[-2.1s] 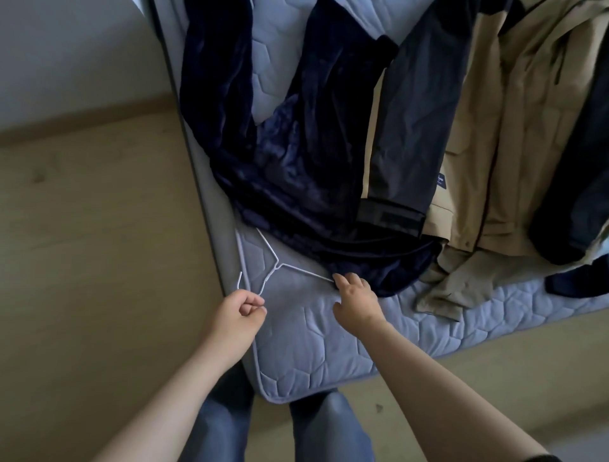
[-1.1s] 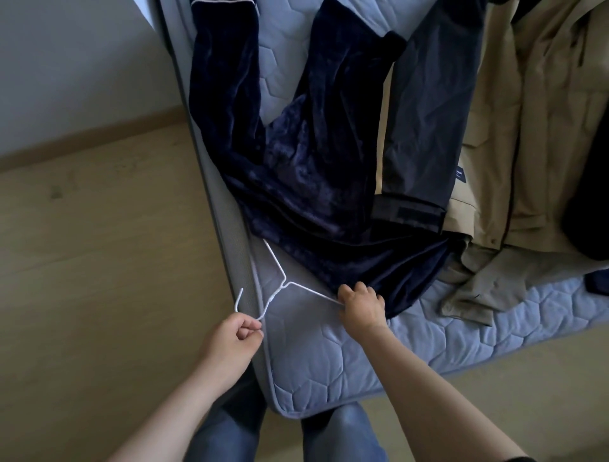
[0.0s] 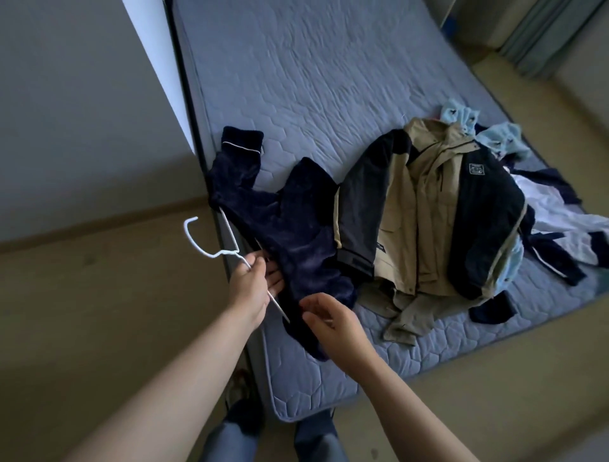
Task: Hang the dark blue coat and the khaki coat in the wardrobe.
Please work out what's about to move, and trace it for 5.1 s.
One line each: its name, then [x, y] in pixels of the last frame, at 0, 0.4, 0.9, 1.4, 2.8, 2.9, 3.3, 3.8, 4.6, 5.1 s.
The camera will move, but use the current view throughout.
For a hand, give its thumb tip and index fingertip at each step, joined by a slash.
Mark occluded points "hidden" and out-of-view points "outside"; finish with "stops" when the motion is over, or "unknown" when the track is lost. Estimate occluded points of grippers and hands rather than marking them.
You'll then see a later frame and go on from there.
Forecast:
dark blue velvet garment on a hanger: [290, 243] [285, 259] [313, 299] outside outside outside outside outside [578, 190] [537, 192]
khaki and black coat on a hanger: [428, 214] [428, 214] [428, 214] [428, 214] [428, 214] [428, 214] [428, 214] [428, 214] [428, 214] [431, 192]
left hand: [260, 258]/[273, 252] [279, 178]/[292, 197] [458, 81]/[472, 142] outside outside outside outside outside [548, 164]/[557, 165] [508, 179]/[516, 182]
right hand: [306, 313]/[299, 306] [367, 273]/[364, 263] [591, 271]/[592, 247] outside outside outside outside outside [591, 152]/[582, 155] [512, 168]/[507, 175]

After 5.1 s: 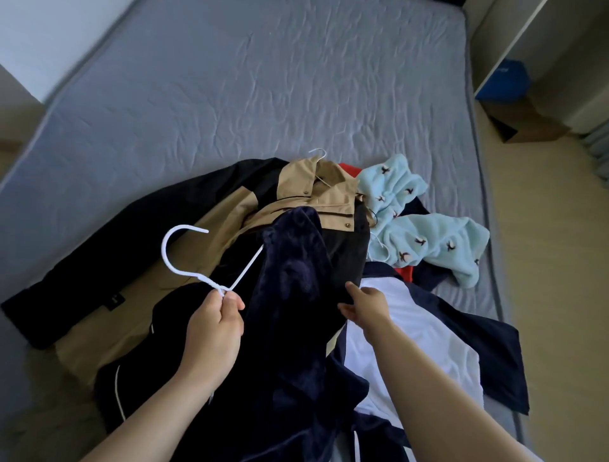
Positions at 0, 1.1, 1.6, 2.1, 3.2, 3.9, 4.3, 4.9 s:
dark blue velvet garment on a hanger: [271, 348] [325, 426] [329, 388] [333, 384] [309, 375] hidden hidden hidden
khaki and black coat on a hanger: [228, 262] [297, 297] [295, 286] [296, 287] [338, 279] hidden hidden hidden
left hand: [225, 294]/[241, 307] [295, 322]/[313, 340] [293, 318]/[309, 332] [294, 317]/[309, 331] [255, 301]/[269, 324] unknown
right hand: [349, 285]/[349, 293] [422, 408]/[419, 426] [392, 301]/[407, 296] [397, 318]/[398, 325] [416, 254]/[423, 269] unknown

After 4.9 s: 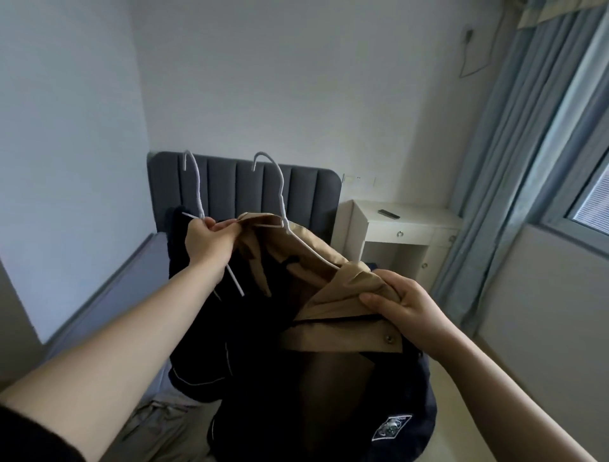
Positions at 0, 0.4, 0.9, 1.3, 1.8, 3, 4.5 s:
dark blue velvet garment on a hanger: [205, 338] [203, 379] [192, 414] outside outside hidden hidden
khaki and black coat on a hanger: [324, 367] [318, 383] [306, 387] [323, 426] outside hidden hidden
left hand: [241, 219]/[221, 227] [235, 244]/[217, 242] [225, 264]/[215, 273] [163, 331]/[157, 354] outside unknown
right hand: [358, 297]/[354, 291] [319, 300]/[320, 298] [328, 287]/[328, 288] [309, 296]/[310, 303] [6, 415]/[1, 429] unknown

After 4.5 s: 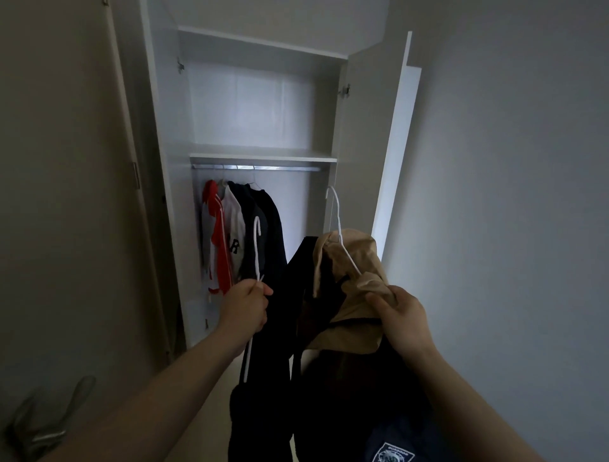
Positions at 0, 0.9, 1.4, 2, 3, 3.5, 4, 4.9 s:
dark blue velvet garment on a hanger: [262, 400] [277, 255] [285, 234] [293, 221] [293, 219] [296, 212] [287, 210] [283, 221]
khaki and black coat on a hanger: [347, 381] [322, 258] [320, 235] [321, 224] [318, 216] [317, 213] [311, 212] [305, 213]
left hand: [259, 289]/[271, 294] [276, 214]/[283, 216] [287, 201]/[292, 202] [290, 194]/[295, 196] [294, 194]/[299, 194] [292, 188]/[295, 186] [280, 184]/[284, 184] [263, 195]/[261, 201]
right hand: [369, 289]/[369, 293] [332, 217]/[332, 222] [329, 203]/[329, 206] [327, 197]/[327, 200] [322, 193]/[322, 195] [320, 190]/[320, 193] [314, 189]/[314, 192] [307, 187]/[307, 190]

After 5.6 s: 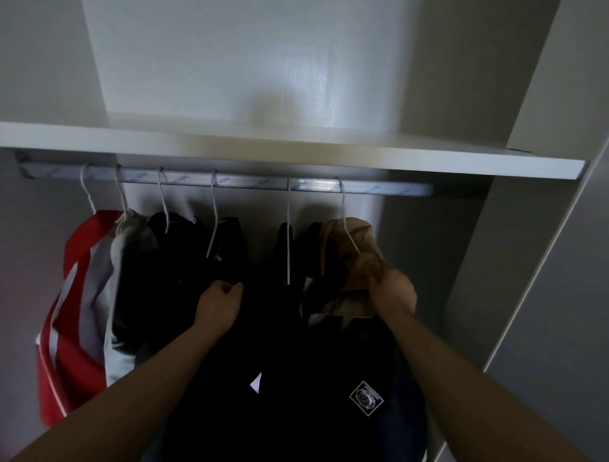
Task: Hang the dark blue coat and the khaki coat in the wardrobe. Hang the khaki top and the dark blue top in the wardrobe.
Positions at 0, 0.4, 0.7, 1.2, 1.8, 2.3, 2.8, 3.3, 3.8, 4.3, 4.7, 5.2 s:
left hand: [238, 282]/[233, 291] [253, 300]/[247, 317] [261, 339]/[262, 342] outside unknown
right hand: [372, 269]/[378, 267] [362, 307]/[377, 290] [373, 357]/[388, 342] outside unknown

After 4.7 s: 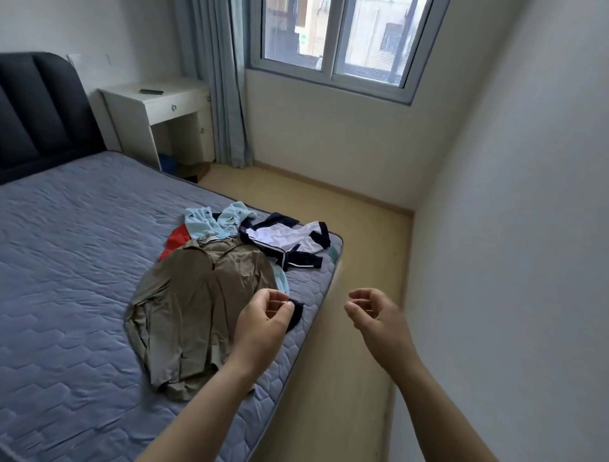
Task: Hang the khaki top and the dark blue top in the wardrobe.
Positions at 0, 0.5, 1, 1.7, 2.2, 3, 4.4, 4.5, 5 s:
left hand: [289, 303]/[289, 302] [313, 228]/[313, 227] [288, 197]/[289, 196] [286, 185]/[286, 185] [275, 202]/[275, 199] [259, 233]/[259, 231] [252, 240]/[249, 240] [253, 239]/[244, 242] [246, 245]/[240, 245]
right hand: [345, 302]/[348, 296] [349, 216]/[349, 212] [320, 187]/[319, 186] [304, 167]/[301, 168] [293, 185]/[291, 186] [261, 220]/[267, 216] [265, 228]/[265, 227] [269, 228]/[268, 227] [273, 229]/[274, 227]

